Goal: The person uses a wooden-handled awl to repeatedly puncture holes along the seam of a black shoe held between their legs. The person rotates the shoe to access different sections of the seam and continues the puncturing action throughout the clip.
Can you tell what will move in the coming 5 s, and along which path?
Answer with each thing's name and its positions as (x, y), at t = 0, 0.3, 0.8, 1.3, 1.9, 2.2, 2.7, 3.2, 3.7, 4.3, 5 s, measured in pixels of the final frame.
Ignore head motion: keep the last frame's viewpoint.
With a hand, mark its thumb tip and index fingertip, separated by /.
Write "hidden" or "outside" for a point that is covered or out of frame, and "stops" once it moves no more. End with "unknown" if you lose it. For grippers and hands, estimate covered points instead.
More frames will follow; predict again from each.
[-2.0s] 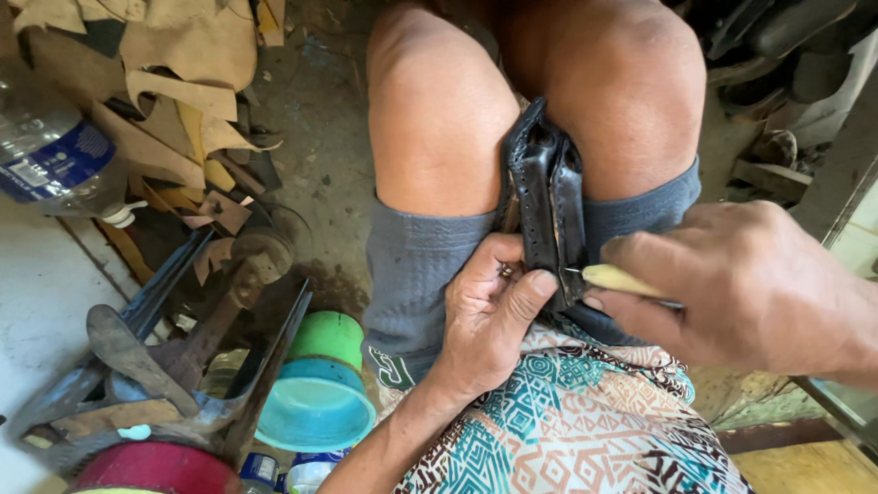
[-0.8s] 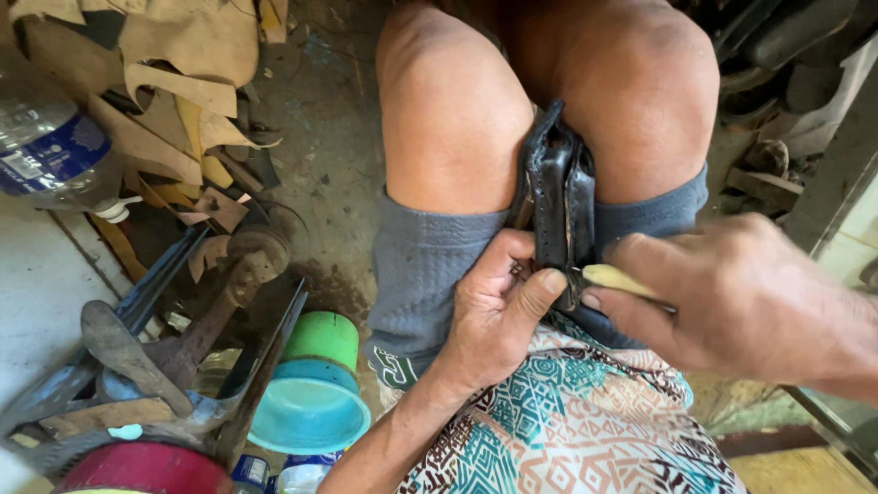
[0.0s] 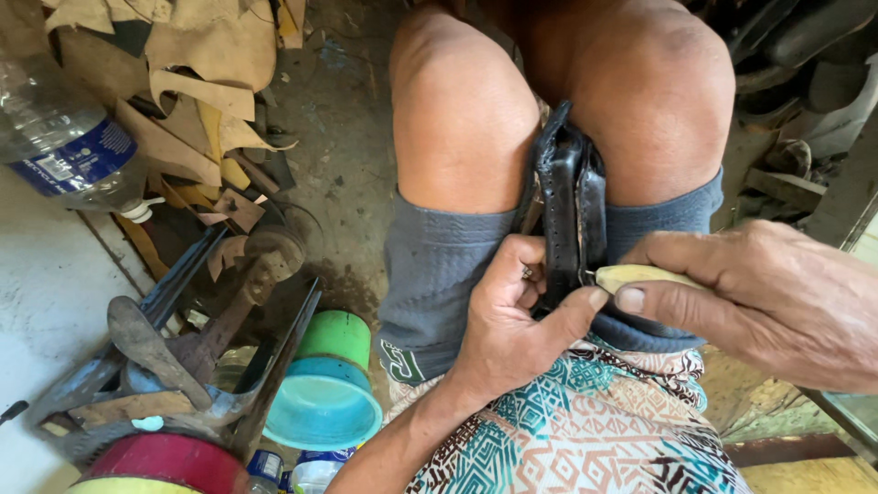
wooden-handled awl: (650, 280) (643, 288) (694, 294) (661, 293) (656, 280) (647, 281) (638, 269) (639, 251) (640, 270) (643, 275) (780, 273)
left hand: (597, 295)/(560, 275) (589, 291)/(563, 283) (586, 295)/(558, 277) (563, 286)/(554, 274) (564, 280)/(555, 268) (558, 276)/(555, 266) (557, 269)/(553, 258) (561, 268)/(554, 257) (560, 274)/(556, 259) (572, 266)/(553, 274) (570, 275)/(543, 278)
right hand: (626, 299)/(646, 309) (621, 299)/(679, 338) (682, 314)/(654, 328) (648, 309)/(620, 299) (626, 302)/(640, 288) (615, 300)/(660, 282) (609, 296)/(664, 284) (596, 271)/(655, 309) (602, 295)/(650, 296) (621, 288)/(689, 329) (780, 303)/(717, 296)

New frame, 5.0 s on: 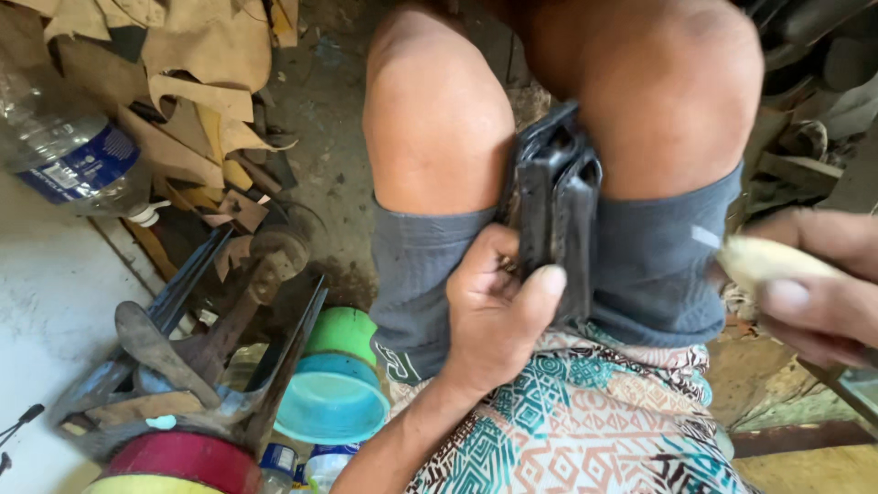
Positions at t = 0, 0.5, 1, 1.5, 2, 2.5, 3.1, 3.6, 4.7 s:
black leather shoe piece: (556, 217) (577, 249) (573, 229) (571, 231) (571, 231) (575, 231) (571, 227) (565, 222) (559, 213)
wooden-handled awl: (771, 263) (698, 267) (702, 276) (678, 292) (673, 296) (670, 295) (675, 293) (663, 283) (648, 244)
left hand: (554, 272)/(527, 276) (568, 314)/(546, 300) (561, 272)/(557, 263) (561, 271)/(554, 281) (563, 275)/(552, 288) (569, 270)/(552, 291) (571, 272)/(557, 281) (571, 269)/(558, 265) (560, 256)/(547, 257)
right hand: (770, 295)/(708, 288) (656, 297)/(653, 273) (675, 301)/(668, 239) (651, 314)/(661, 269) (644, 317)/(652, 276) (639, 313)/(653, 271) (641, 317)/(632, 278) (631, 297)/(623, 270) (598, 262)/(617, 247)

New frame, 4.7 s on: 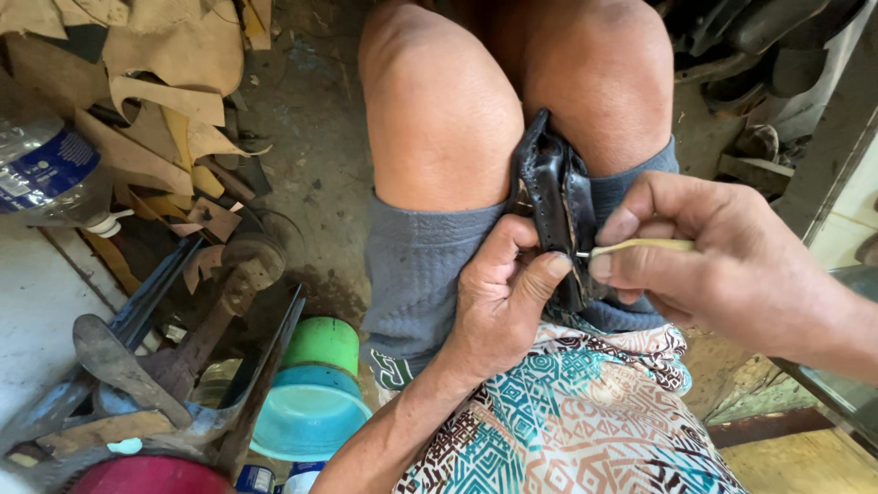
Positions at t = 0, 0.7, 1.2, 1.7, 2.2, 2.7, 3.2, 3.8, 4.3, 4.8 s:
black leather shoe piece: (558, 217) (558, 218) (566, 222) (564, 224) (570, 224) (572, 226) (567, 231) (567, 232) (566, 231) (566, 224)
wooden-handled awl: (645, 247) (648, 258) (665, 273) (661, 285) (672, 300) (711, 297) (674, 278) (671, 279) (659, 269) (652, 245)
left hand: (561, 261)/(547, 262) (561, 267)/(550, 265) (565, 272)/(550, 276) (585, 285)/(552, 276) (580, 266)/(549, 283) (567, 266)/(547, 280) (562, 264)/(549, 268) (558, 267)/(551, 256) (562, 268)/(551, 263) (566, 257)/(555, 250)
right hand: (597, 266)/(614, 251) (597, 280)/(618, 261) (636, 311)/(628, 264) (635, 323)/(630, 265) (641, 333)/(634, 284) (673, 320)/(681, 263) (641, 308)/(646, 253) (638, 306)/(641, 258) (621, 291)/(614, 254) (603, 270)/(615, 251)

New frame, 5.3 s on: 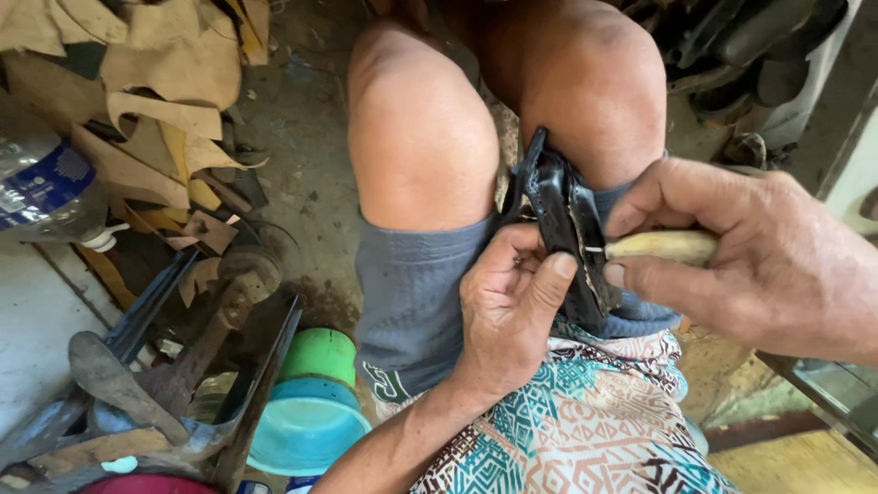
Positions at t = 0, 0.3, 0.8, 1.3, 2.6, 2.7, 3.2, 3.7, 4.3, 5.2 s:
black leather shoe piece: (567, 233) (567, 227) (562, 221) (564, 216) (571, 224) (569, 225) (561, 259) (568, 261) (583, 256) (611, 265)
wooden-handled awl: (658, 248) (652, 260) (631, 253) (640, 237) (647, 267) (638, 276) (733, 270) (667, 274) (720, 289) (706, 306)
left hand: (566, 261)/(561, 253) (565, 258)/(558, 256) (560, 250)/(552, 253) (560, 250)/(549, 252) (582, 257)/(559, 266) (577, 256)/(554, 265) (555, 290)/(538, 283) (544, 304)/(544, 274) (556, 270)/(551, 249) (586, 299)/(589, 270)
right hand: (618, 274)/(620, 238) (613, 268)/(623, 261) (611, 274)/(612, 258) (590, 256)/(610, 242) (630, 270)/(627, 267) (632, 309)/(623, 272) (698, 308)/(676, 244) (606, 338)/(628, 254) (688, 308)/(707, 260) (663, 321)/(677, 281)

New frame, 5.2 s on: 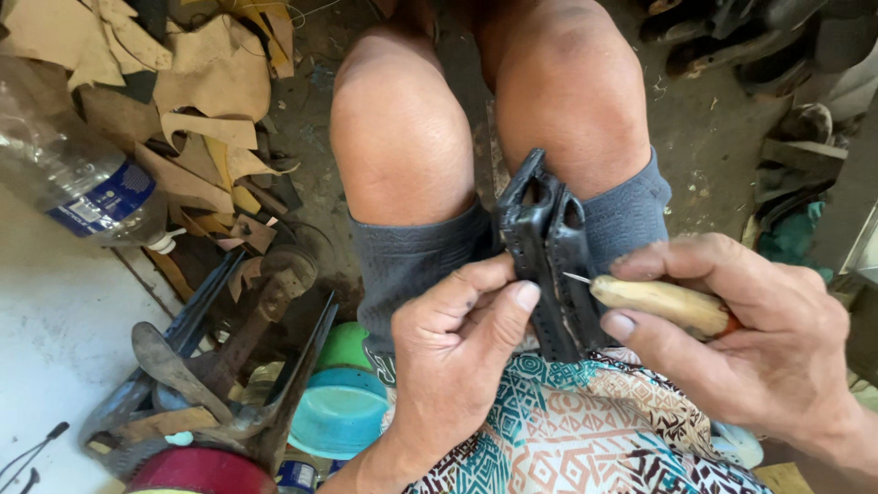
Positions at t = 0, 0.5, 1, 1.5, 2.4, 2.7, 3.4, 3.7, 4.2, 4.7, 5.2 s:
black leather shoe piece: (553, 261) (558, 260) (557, 260) (559, 260) (532, 232) (532, 231) (526, 227) stops
wooden-handled awl: (654, 301) (668, 302) (668, 307) (660, 311) (601, 276) (602, 264) (594, 235) (596, 237) (592, 249) (579, 267) (654, 307)
left hand: (527, 294)/(534, 266) (539, 304)/(548, 273) (539, 307)/(547, 284) (544, 310)/(546, 286) (520, 276)/(522, 251) (518, 275)/(520, 254) (514, 267)/(516, 244) (513, 263)/(517, 243) (519, 267)/(518, 247) (509, 260)/(503, 252) (510, 255)/(509, 252)
right hand: (612, 315)/(627, 276) (625, 316)/(642, 273) (622, 322)/(640, 282) (615, 332)/(628, 290) (575, 286)/(573, 259) (566, 282)/(567, 253) (557, 258)/(596, 233) (555, 258)/(596, 240) (556, 276)/(589, 259) (588, 286)/(563, 272) (611, 332)/(634, 287)

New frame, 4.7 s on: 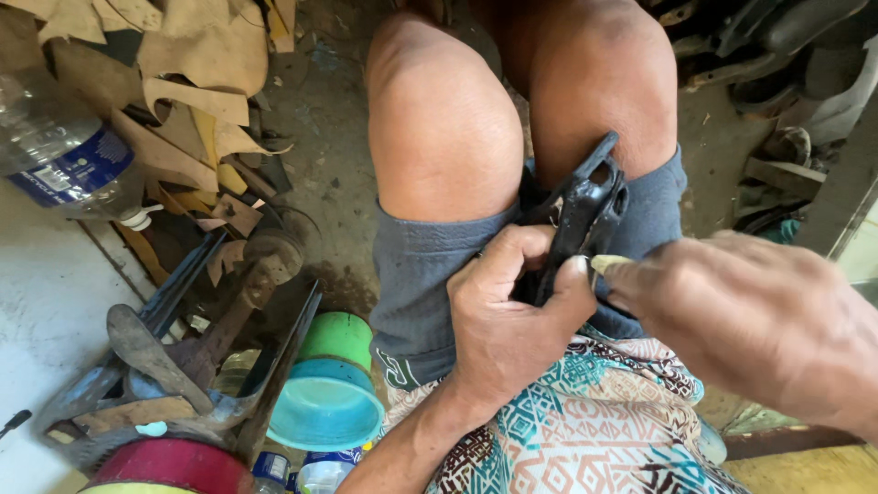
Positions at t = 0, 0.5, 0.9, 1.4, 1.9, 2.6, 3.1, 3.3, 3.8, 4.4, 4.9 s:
black leather shoe piece: (579, 231) (583, 228) (585, 233) (589, 238) (591, 239) (604, 242) (611, 247) (618, 248) (614, 244) (609, 227) (608, 230)
wooden-handled awl: (634, 274) (718, 320) (679, 288) (683, 292) (676, 287) (700, 264) (705, 277) (710, 279) (706, 280) (696, 247) (688, 252)
left hand: (566, 264)/(562, 255) (569, 259)/(567, 256) (552, 253)/(561, 257) (560, 259)/(564, 267) (561, 263)/(564, 263) (586, 280)/(583, 245) (595, 278)/(592, 251) (604, 282)/(602, 252) (603, 274)/(596, 256) (595, 261)/(589, 244) (593, 257)/(588, 240)
right hand: (642, 295)/(618, 279) (669, 343)/(695, 299) (643, 306)/(670, 265) (642, 309)/(671, 269) (633, 298)/(657, 266) (653, 289)/(659, 258) (661, 298)/(663, 274) (662, 297)/(667, 270) (661, 301)/(670, 270) (639, 266)/(657, 255) (631, 266)/(655, 253)

